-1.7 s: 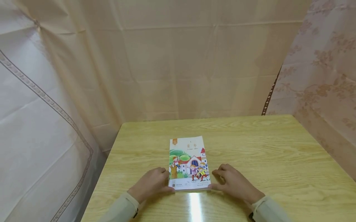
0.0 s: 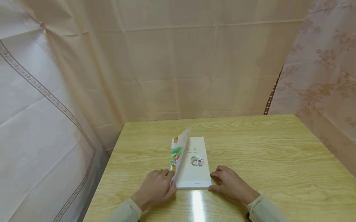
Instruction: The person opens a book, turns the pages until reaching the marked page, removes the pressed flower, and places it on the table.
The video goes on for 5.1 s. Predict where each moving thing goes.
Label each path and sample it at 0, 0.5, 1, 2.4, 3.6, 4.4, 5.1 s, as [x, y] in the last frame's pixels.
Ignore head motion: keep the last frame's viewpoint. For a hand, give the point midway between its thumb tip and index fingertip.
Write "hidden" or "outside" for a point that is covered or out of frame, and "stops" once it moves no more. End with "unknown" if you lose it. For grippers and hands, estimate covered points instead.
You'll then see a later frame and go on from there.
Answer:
illustrated paperback book: [188, 163] [186, 163] [177, 162] [175, 163] stops
left hand: [172, 180] [171, 166] [160, 171] [173, 177] [178, 182] [169, 162] [168, 174]
right hand: [210, 182] [210, 182] [210, 182] [206, 182] [202, 173] [203, 181] [205, 181]

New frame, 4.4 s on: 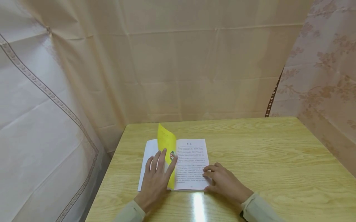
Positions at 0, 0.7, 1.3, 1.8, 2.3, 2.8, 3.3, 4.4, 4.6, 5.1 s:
left hand: [170, 163] [169, 175] [176, 177] [180, 182] [181, 182] [182, 174] [167, 166] [177, 178] [179, 180] [181, 180]
right hand: [204, 183] [206, 183] [206, 181] [206, 176] [206, 175] [204, 181] [205, 185] [206, 183] [206, 183] [203, 179]

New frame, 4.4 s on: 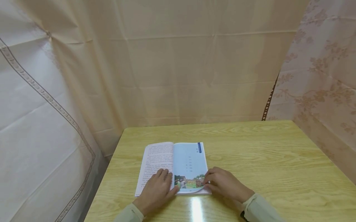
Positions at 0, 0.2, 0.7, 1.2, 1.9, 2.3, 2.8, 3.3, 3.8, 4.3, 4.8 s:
left hand: [175, 181] [177, 184] [179, 184] [181, 186] [176, 177] [173, 169] [168, 175] [170, 178] [178, 184] [179, 188] [177, 187]
right hand: [204, 186] [204, 186] [201, 182] [202, 179] [203, 184] [203, 188] [205, 189] [205, 189] [206, 189] [206, 191] [204, 182]

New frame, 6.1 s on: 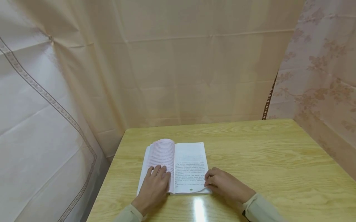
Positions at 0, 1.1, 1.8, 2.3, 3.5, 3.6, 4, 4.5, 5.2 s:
left hand: [167, 177] [174, 176] [172, 172] [166, 169] [173, 181] stops
right hand: [207, 188] [198, 175] [182, 185] [193, 190] [200, 190] [201, 190] [202, 190] [202, 190] [205, 191]

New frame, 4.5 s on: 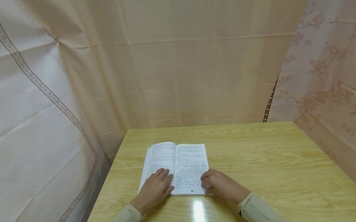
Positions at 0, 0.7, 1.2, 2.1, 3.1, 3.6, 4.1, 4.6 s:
left hand: [174, 181] [174, 181] [174, 181] [174, 181] [180, 186] [173, 176] [175, 180] [178, 184]

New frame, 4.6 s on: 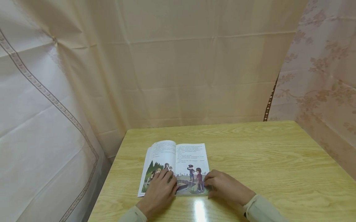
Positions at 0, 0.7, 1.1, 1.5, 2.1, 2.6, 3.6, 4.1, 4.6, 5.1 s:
left hand: [178, 184] [178, 185] [180, 186] [180, 187] [180, 188] [181, 188] [178, 187] [170, 177] [163, 169] [160, 174]
right hand: [206, 191] [208, 190] [209, 189] [212, 189] [209, 189] [207, 189] [205, 182] [206, 188] [204, 188] [204, 185]

